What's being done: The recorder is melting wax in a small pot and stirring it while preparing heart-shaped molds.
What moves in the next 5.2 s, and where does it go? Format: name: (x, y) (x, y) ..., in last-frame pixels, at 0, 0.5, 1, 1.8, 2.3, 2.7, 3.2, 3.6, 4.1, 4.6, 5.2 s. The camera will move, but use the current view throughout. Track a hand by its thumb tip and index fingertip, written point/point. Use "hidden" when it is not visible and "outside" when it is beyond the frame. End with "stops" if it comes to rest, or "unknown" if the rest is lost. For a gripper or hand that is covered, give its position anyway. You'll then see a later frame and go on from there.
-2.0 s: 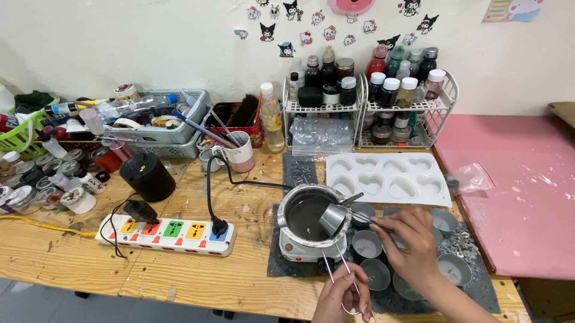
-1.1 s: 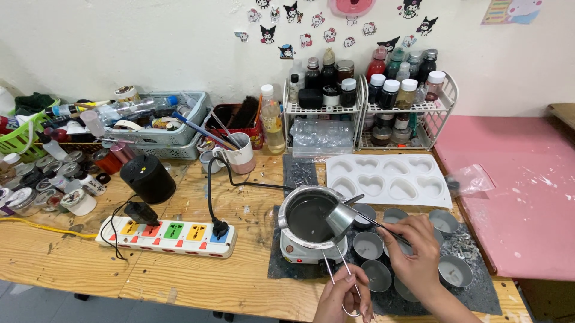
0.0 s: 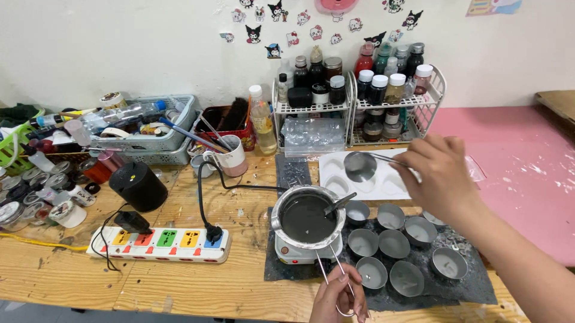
metal tweezers: (388, 160) (509, 205) (394, 199) (367, 229) (368, 230) (367, 230) (375, 176) (514, 229) (473, 211) (439, 199) (414, 200)
small round metal cup: (360, 166) (461, 199) (356, 199) (332, 223) (333, 223) (331, 223) (341, 177) (457, 216) (433, 209) (409, 208) (408, 211)
right hand: (394, 167)/(399, 164) (511, 216)/(520, 213) (398, 209)/(402, 203) (375, 242)/(379, 232) (375, 244)/(379, 234) (372, 241)/(375, 231) (379, 185)/(381, 180) (513, 238)/(521, 235) (471, 218)/(476, 215) (437, 205)/(443, 201) (409, 206)/(414, 202)

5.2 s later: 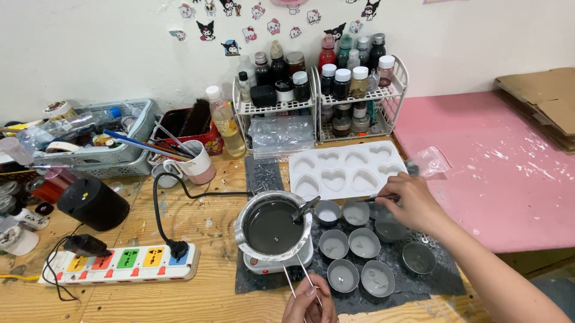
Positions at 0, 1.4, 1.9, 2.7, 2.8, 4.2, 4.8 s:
metal tweezers: (381, 198) (455, 193) (451, 215) (439, 224) stops
metal spoon: (305, 208) (305, 208) (305, 208) (285, 202) (286, 204) (280, 202) (278, 206)
small round metal cup: (356, 213) (258, 239) stops
right hand: (378, 203)/(383, 199) (453, 205)/(456, 196) (431, 217)/(436, 202) (309, 187)/(302, 188) (306, 191)/(301, 190) (310, 176)/(302, 180) (305, 191)/(299, 187)

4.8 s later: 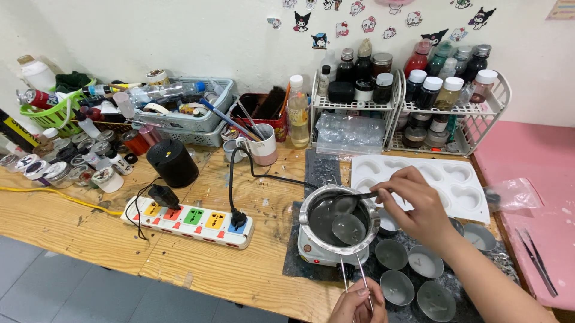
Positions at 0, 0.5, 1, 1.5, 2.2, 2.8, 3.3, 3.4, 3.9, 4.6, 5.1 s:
metal spoon: (357, 198) (350, 197) (365, 213) (355, 214) (350, 209) (352, 211) (361, 216) (360, 210) (362, 214) (349, 210) (352, 220)
right hand: (382, 191)/(375, 186) (384, 176)/(374, 178) (384, 213)/(376, 205) (371, 220)/(362, 209) (372, 224)/(363, 213) (373, 226)/(364, 216) (377, 222)/(370, 213) (375, 222)/(367, 211) (379, 221)/(374, 211) (363, 229)/(355, 216) (367, 218)/(362, 216)

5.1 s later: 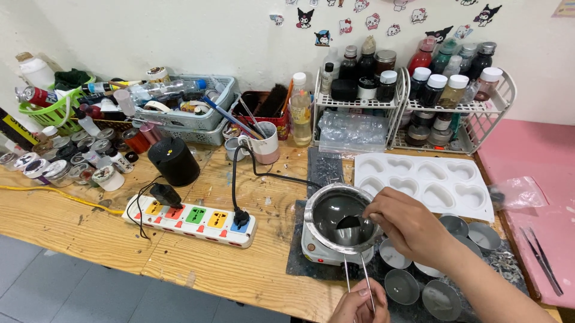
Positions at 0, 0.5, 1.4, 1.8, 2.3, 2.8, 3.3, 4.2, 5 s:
metal spoon: (358, 219) (358, 216) (361, 213) (356, 212) (350, 210) (369, 212) (370, 208) (371, 219) (362, 222)
left hand: (366, 293)/(378, 300) (366, 292)/(378, 300) (334, 273)/(364, 283) (325, 260)/(349, 287) (321, 258)/(339, 286) (317, 257)/(322, 284) (318, 257)/(325, 286) (324, 260)/(333, 289) (317, 264)/(336, 262)
right hand: (373, 218)/(368, 216) (374, 216)/(369, 210) (366, 205)/(369, 200) (345, 195)/(349, 189) (368, 205)/(363, 200) (407, 221)/(380, 215) (409, 221)/(378, 214) (392, 227)/(378, 215) (350, 198)/(352, 192)

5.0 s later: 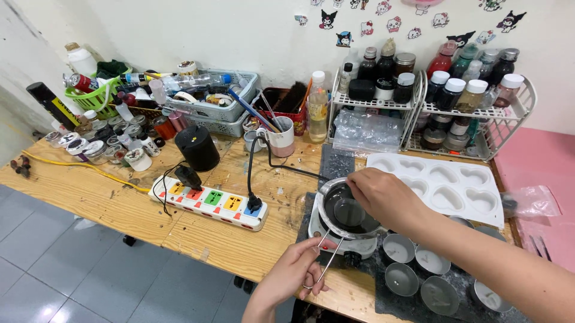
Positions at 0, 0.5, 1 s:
metal spoon: (361, 210) (356, 212) (342, 198)
left hand: (316, 248)/(335, 248) (309, 243)/(326, 241) (299, 219)/(313, 226)
right hand: (351, 188)/(354, 182) (358, 191)/(362, 185) (356, 201)/(347, 195)

